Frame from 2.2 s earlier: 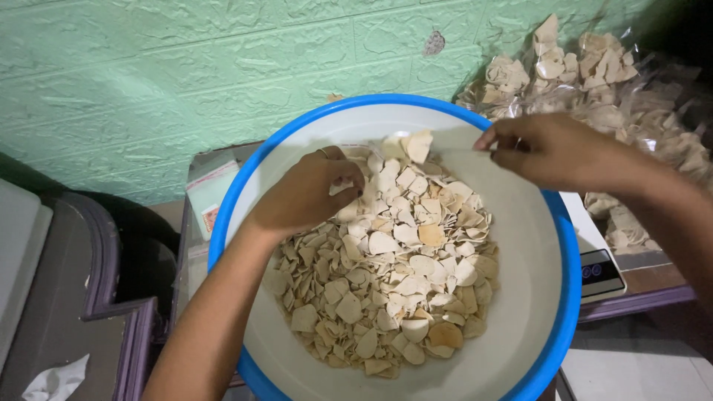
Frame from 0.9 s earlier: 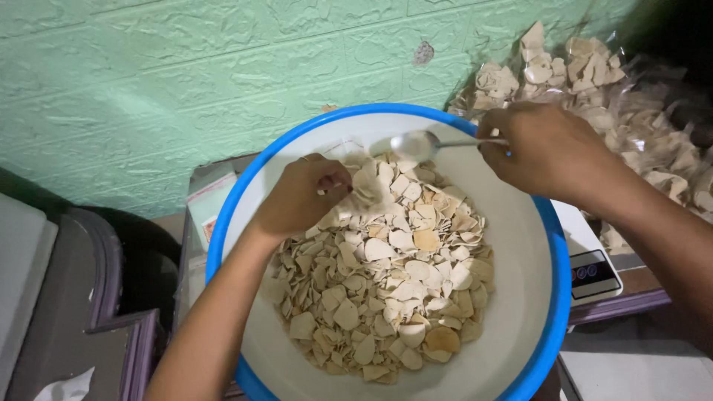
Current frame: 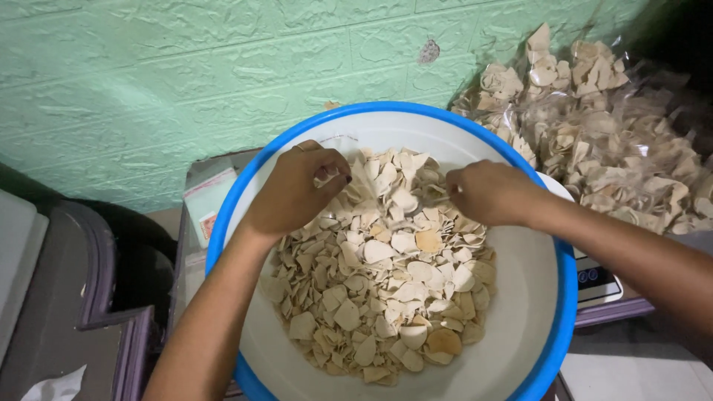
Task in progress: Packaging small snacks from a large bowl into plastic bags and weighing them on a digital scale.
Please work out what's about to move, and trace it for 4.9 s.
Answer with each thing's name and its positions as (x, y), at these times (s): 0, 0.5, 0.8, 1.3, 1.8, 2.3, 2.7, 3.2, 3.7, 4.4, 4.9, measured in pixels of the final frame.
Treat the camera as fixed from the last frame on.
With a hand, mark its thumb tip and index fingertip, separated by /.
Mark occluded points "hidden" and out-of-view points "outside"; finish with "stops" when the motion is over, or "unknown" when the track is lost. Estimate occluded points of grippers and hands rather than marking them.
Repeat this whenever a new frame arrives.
metal spoon: (435, 194) (427, 188) (415, 186) (422, 165) (395, 144) (430, 115) (460, 185) (419, 193) (414, 197) (428, 170) (390, 140)
clear plastic bag with chips: (352, 178) (349, 182) (351, 184) (350, 186) (355, 185) (351, 182) (349, 180) (341, 171) (337, 169) (344, 177) (357, 181)
left hand: (344, 179)/(346, 174) (340, 184)/(344, 181) (340, 186)/(345, 182) (342, 188)/(348, 181) (348, 189)/(352, 184) (340, 181)/(346, 177) (334, 180)/(339, 173) (325, 167)/(328, 164) (326, 168)/(328, 164) (335, 180)/(339, 174) (350, 189)/(354, 186)
right hand: (457, 196)/(457, 197) (441, 191)/(443, 192) (437, 190)/(432, 191) (461, 172)/(451, 169) (429, 154)/(421, 145) (477, 129)/(475, 119) (481, 176)/(484, 176) (437, 194)/(436, 188) (428, 195)/(421, 193) (453, 168)/(453, 169) (408, 134)/(421, 137)

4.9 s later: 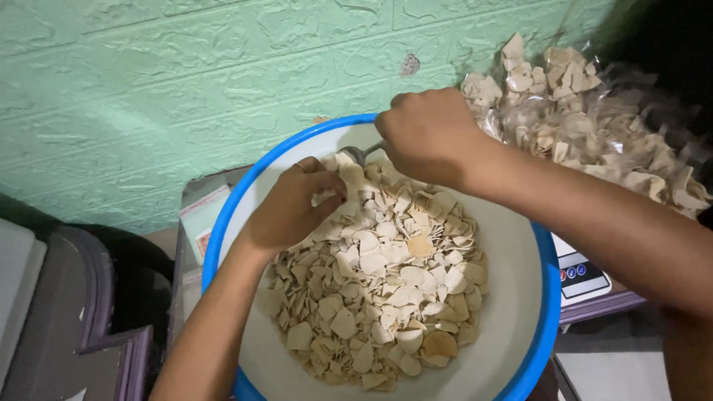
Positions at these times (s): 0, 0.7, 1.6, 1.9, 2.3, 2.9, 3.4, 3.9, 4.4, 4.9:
metal spoon: (374, 148) (340, 133) (402, 88) (425, 101) (422, 106) (401, 137) (416, 221) (398, 211) (398, 243) (405, 237)
clear plastic bag with chips: (345, 189) (350, 198) (334, 162) (332, 165) (324, 158) (304, 145) (304, 143) (309, 142) stops
left hand: (339, 198)/(343, 195) (354, 189)/(355, 176) (356, 192)/(334, 158) (359, 194)/(326, 149) (353, 194)/(330, 138) (338, 168)/(305, 130) (332, 162)/(305, 132) (336, 165)/(312, 130) (341, 172)/(316, 134) (338, 171)/(314, 134)
right hand: (391, 142)/(404, 144) (371, 196)/(367, 181) (413, 124)/(410, 120) (439, 132)/(438, 134) (440, 148)/(441, 156) (434, 149)/(448, 151) (424, 210)/(442, 206) (412, 205)/(419, 209) (412, 230)/(415, 228) (421, 227)/(426, 224)

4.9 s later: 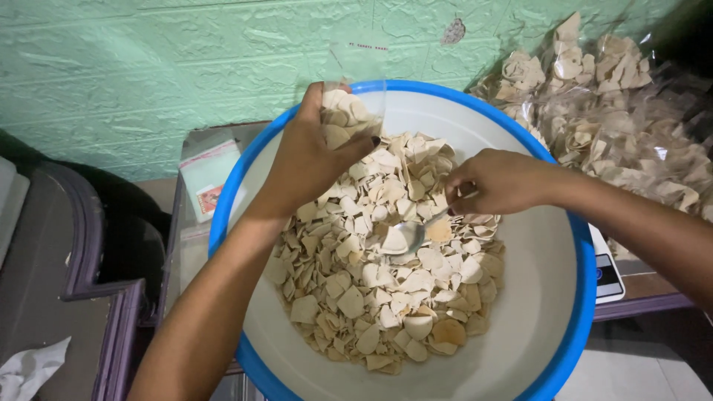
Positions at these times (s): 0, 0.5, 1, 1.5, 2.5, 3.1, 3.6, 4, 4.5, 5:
metal spoon: (429, 222) (425, 262) (426, 236) (420, 239) (441, 81) (496, 192) (462, 217) (463, 213) (513, 157) (402, 85)
clear plastic bag with chips: (351, 108) (350, 108) (352, 110) (350, 111) (380, 138) (358, 107) (360, 108) (362, 116) (372, 120) (407, 153)
left hand: (377, 141)/(353, 95) (378, 143)/(353, 95) (380, 143)/(354, 96) (380, 143)/(354, 97) (400, 180)/(373, 105) (383, 134)/(369, 101) (386, 142)/(368, 89) (390, 148)/(377, 101) (397, 164)/(378, 89) (418, 208)/(418, 126)
right hand: (449, 213)/(453, 211) (439, 250)/(454, 252) (445, 228)/(454, 228) (441, 230)/(443, 228) (494, 75)/(493, 71) (530, 214)/(522, 221) (512, 229)/(505, 238) (516, 229)/(509, 234) (544, 190)/(535, 200) (430, 167)/(439, 129)

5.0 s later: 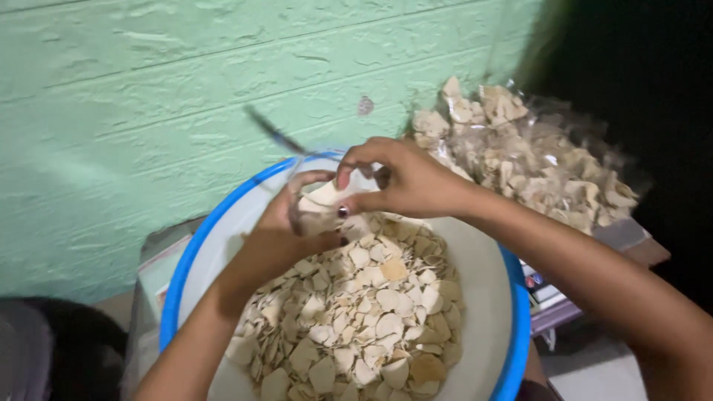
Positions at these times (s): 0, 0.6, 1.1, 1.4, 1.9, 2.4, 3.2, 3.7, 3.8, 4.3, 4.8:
metal spoon: (303, 151) (457, 106) (482, 157) (465, 174) (468, 177) (512, 138) (484, 180) (478, 171) (483, 152) (588, 33) (550, 68)
clear plastic bag with chips: (329, 205) (482, 137) (500, 214) (490, 221) (489, 227) (498, 222) (495, 215) (494, 208) (487, 194) (546, 80) (532, 112)
left hand: (350, 249)/(334, 182) (321, 244)/(327, 191) (301, 243)/(311, 210) (303, 241)/(310, 211) (300, 248)/(308, 220) (305, 246)/(313, 221) (313, 248)/(321, 221) (309, 249)/(317, 220) (307, 249)/(314, 220) (304, 256)/(306, 224) (305, 261)/(311, 231)
right hand: (345, 210)/(343, 178) (500, 118)/(513, 112) (509, 182)/(506, 184) (489, 193)/(492, 194) (493, 187)/(486, 192) (527, 162)/(512, 176) (488, 204)/(485, 192) (498, 194)/(495, 195) (508, 181)/(496, 178) (575, 74)/(581, 69) (554, 103)/(556, 93)

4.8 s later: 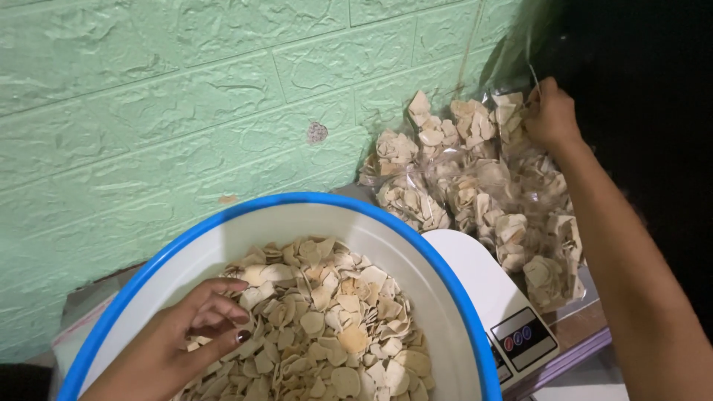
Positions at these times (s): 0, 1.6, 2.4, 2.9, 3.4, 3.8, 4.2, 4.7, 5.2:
metal spoon: (531, 67) (403, 368) (403, 366) (403, 367) (389, 367) (373, 369) (372, 361) (382, 350) (383, 350)
empty clear plastic bag: hidden hidden hidden hidden hidden outside (253, 249) (262, 242) (263, 265)
right hand: (536, 107)/(537, 96) (427, 338)/(441, 349) (427, 335)/(435, 341) (427, 334)/(430, 339) (414, 337)/(423, 348) (399, 342)/(410, 351) (401, 334)/(410, 345) (409, 325)/(415, 338) (409, 325)/(415, 338)

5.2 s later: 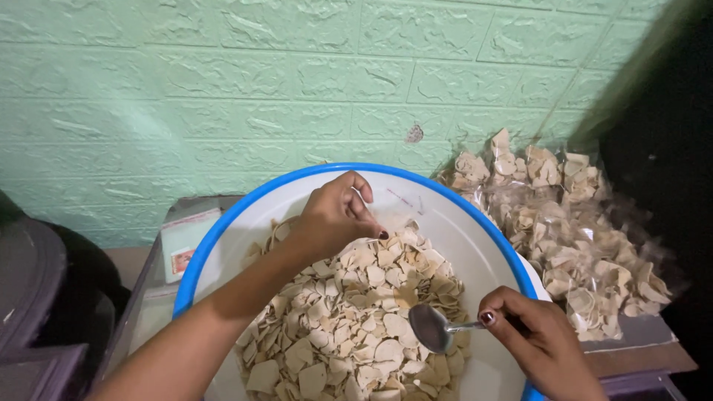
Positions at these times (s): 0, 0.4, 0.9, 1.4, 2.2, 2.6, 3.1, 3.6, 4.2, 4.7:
metal spoon: (455, 326) (453, 314) (461, 249) (432, 256) (410, 248) (403, 255) (408, 261) (414, 259) (424, 246) (401, 237)
empty clear plastic bag: (388, 221) (381, 239) (384, 245) (393, 242) (376, 223) (383, 255) (388, 269) (370, 268) (361, 243) (357, 240)
left hand: (383, 230)/(370, 205) (372, 236)/(382, 212) (375, 242)/(391, 219) (376, 251)/(393, 236) (364, 265)/(394, 234) (375, 273)/(391, 242) (379, 261)/(382, 253) (369, 253)/(371, 248) (341, 210)/(344, 212) (338, 205)/(342, 214)
right hand: (486, 309)/(484, 326) (488, 308)/(487, 321) (491, 258)/(503, 259) (453, 258)/(458, 263) (440, 255)/(439, 248) (436, 260)/(436, 253) (439, 265)/(440, 260) (445, 266)/(446, 258) (454, 249)/(453, 245) (425, 233)/(426, 233)

